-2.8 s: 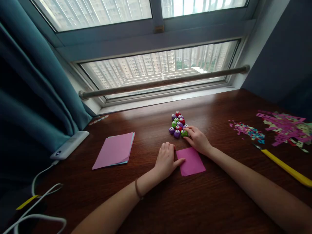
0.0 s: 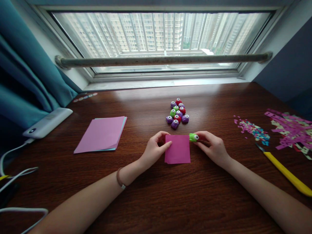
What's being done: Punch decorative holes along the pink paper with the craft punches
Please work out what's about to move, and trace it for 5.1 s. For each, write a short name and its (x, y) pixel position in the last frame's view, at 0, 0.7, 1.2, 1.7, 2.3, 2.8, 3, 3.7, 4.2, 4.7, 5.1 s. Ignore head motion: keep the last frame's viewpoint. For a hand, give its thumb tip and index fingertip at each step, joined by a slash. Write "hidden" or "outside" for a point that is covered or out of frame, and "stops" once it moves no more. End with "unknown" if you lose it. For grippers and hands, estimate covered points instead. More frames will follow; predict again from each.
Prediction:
magenta paper square: (177, 149) (178, 150) (181, 155) (182, 157) stops
green craft punch: (194, 137) (192, 140) (190, 142) (190, 142) (190, 142) (190, 142) (190, 142) (190, 144) (191, 145) (191, 144) (191, 141)
left hand: (173, 142)/(171, 137) (173, 143)/(171, 137) (175, 150)/(174, 141) (177, 152)/(177, 145) (177, 152)/(177, 145) (177, 151)/(177, 145) (176, 149)/(178, 140) (186, 150)/(192, 139) (185, 153)/(195, 141) (183, 151)/(194, 140) (186, 154)/(184, 137)
right hand: (196, 142)/(195, 136) (196, 144)/(194, 137) (195, 145)/(191, 139) (194, 146)/(190, 140) (194, 146)/(191, 140) (193, 146)/(190, 139) (194, 145)/(191, 134) (194, 148)/(189, 142) (198, 149)/(190, 145) (196, 148)/(190, 143) (195, 145)/(192, 133)

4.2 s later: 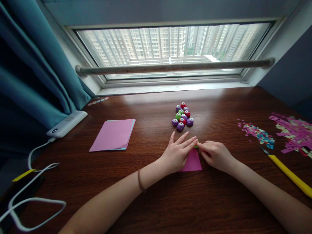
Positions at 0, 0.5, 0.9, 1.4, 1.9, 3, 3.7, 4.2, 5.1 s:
green craft punch: (196, 146) (196, 145) (196, 143) (202, 137) (217, 126) (218, 126) (218, 126) (217, 126) (222, 119)
left hand: (190, 153)/(200, 142) (188, 151)/(199, 141) (192, 155)/(189, 139) (191, 156)/(188, 146) (190, 160)/(189, 149) stops
right hand: (202, 150)/(195, 146) (201, 149)/(195, 144) (200, 146)/(197, 135) (203, 140)/(202, 135) (217, 128)/(220, 123) (197, 144)/(198, 146) (247, 126)/(248, 128) (219, 130)/(215, 129) (203, 129)/(198, 123)

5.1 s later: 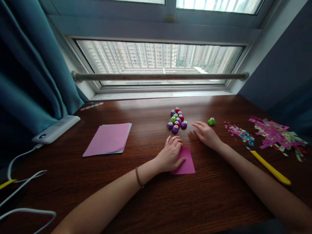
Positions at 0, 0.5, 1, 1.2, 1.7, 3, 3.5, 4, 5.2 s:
purple craft punch: (184, 125) (189, 128) (194, 142) (195, 145) (191, 146) (190, 150) (189, 150) (189, 150) (187, 154)
left hand: (186, 160)/(184, 148) (185, 159)/(184, 149) (181, 151)/(182, 145) (181, 147)/(180, 143) (181, 146)/(179, 141) (181, 146)/(179, 141) (180, 146)/(179, 140) (181, 147)/(179, 141) (180, 150)/(182, 147)
right hand: (195, 130)/(191, 125) (187, 129)/(185, 122) (197, 143)/(193, 138) (195, 143)/(191, 140) (192, 151)/(188, 144) (192, 147)/(187, 148) (191, 148)/(187, 147) (190, 149)/(186, 147) (187, 161)/(186, 152)

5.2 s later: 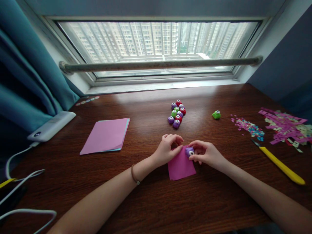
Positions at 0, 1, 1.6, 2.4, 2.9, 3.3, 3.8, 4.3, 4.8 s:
left hand: (182, 147)/(183, 144) (181, 147)/(182, 147) (180, 146)/(181, 144) (180, 146)/(181, 144) (184, 154)/(190, 144) (185, 155)/(192, 147) (188, 157)/(193, 147) (186, 157)/(193, 147) (186, 158)/(193, 148)
right hand: (189, 159)/(188, 149) (189, 156)/(190, 151) (191, 155)/(189, 150) (191, 154)/(190, 149) (192, 155)/(188, 146) (193, 158)/(189, 153) (193, 157)/(190, 156) stops

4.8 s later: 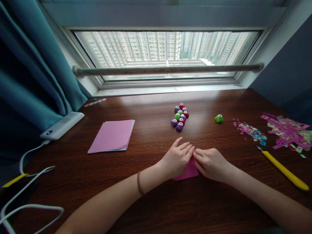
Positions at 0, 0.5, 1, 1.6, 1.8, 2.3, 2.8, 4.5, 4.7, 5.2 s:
purple craft punch: hidden hidden (190, 152) (198, 141) (208, 130) (216, 122) stops
left hand: (189, 159)/(196, 150) (189, 160)/(195, 150) (189, 159)/(190, 140) (191, 163)/(190, 144) (191, 163)/(189, 148) unknown
right hand: (196, 159)/(193, 157) (196, 159)/(194, 159) (196, 155)/(190, 147) (200, 144)/(198, 139) (208, 133)/(209, 130) (206, 135)/(205, 133) (192, 151)/(192, 152) (243, 122)/(243, 121) (242, 122)/(242, 122) (236, 122)/(237, 122)

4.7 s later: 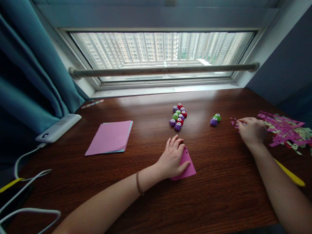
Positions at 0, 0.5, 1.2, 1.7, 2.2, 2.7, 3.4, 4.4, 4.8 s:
magenta paper square: (183, 164) (183, 164) (183, 163) (183, 164) (183, 164) (183, 164) (183, 162) (186, 159) (186, 160)
purple craft punch: (178, 126) (178, 126) (178, 126) (178, 126) (178, 126) (180, 127) (200, 138) (196, 145) (195, 146)
left hand: (190, 164)/(187, 149) (190, 163)/(187, 149) (190, 163)/(187, 148) (190, 164)/(187, 149) (190, 163)/(187, 149) (190, 164)/(188, 149) (180, 150)/(184, 147) (183, 145)/(181, 137) (184, 147)/(182, 139)
right hand: (239, 121)/(239, 121) (233, 121)/(234, 121) (215, 128)/(211, 124) (215, 128)/(211, 125) (186, 131)/(183, 126) (176, 129)/(180, 124) (203, 138)/(198, 135) (198, 149)/(195, 143) (198, 150)/(193, 143)

